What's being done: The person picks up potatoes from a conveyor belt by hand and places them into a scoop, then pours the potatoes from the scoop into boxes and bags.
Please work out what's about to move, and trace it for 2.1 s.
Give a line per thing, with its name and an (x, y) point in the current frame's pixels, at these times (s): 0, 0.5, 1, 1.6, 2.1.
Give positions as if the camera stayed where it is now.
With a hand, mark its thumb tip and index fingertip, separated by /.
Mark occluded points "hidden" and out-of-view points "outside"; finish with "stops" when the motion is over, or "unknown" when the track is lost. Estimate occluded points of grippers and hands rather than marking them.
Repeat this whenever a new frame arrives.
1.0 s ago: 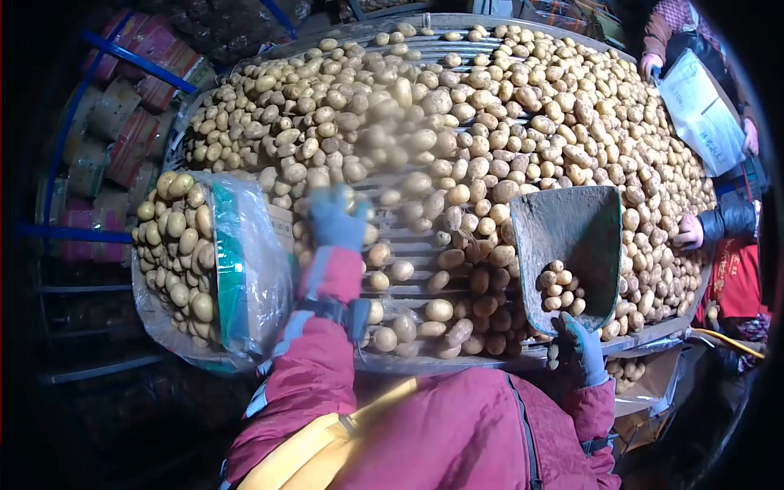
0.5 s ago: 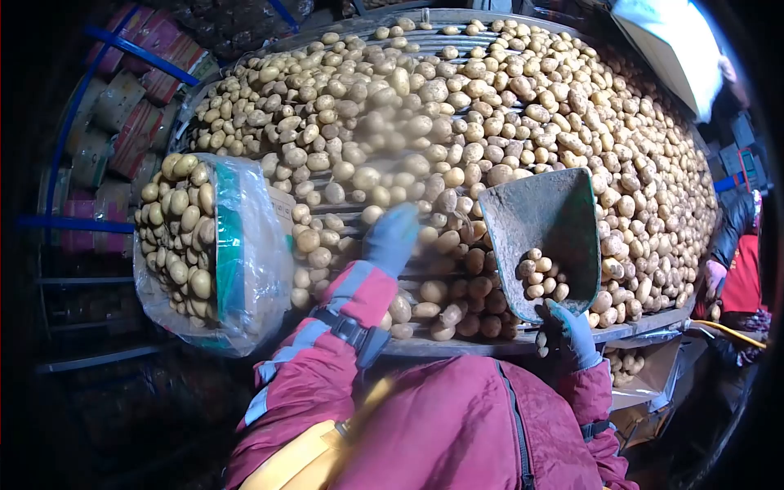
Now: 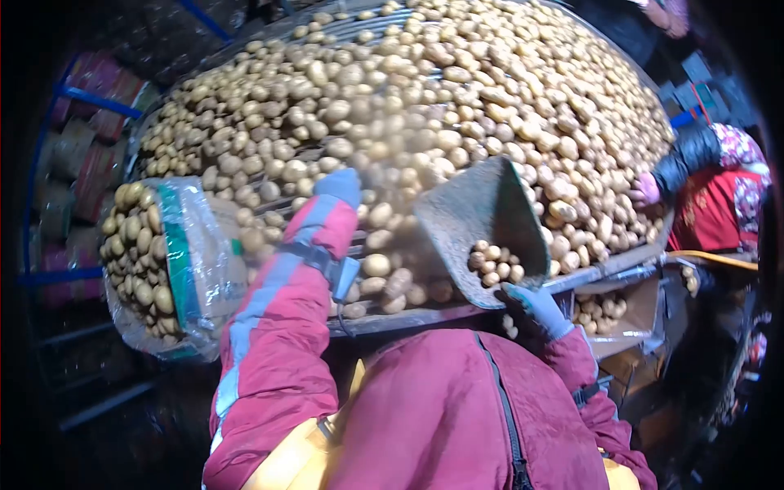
green scoop with small potatoes: (485, 230) (477, 240) (439, 236) (447, 221) (445, 205)
left hand: (355, 187)/(351, 182) (343, 203)/(353, 190) (331, 248)/(312, 225) (282, 235)/(253, 228) (260, 225)/(258, 217)
right hand: (509, 290)/(500, 300) (504, 292)/(499, 288) (479, 285)/(474, 284) (479, 265)/(475, 278) (475, 251)/(471, 265)

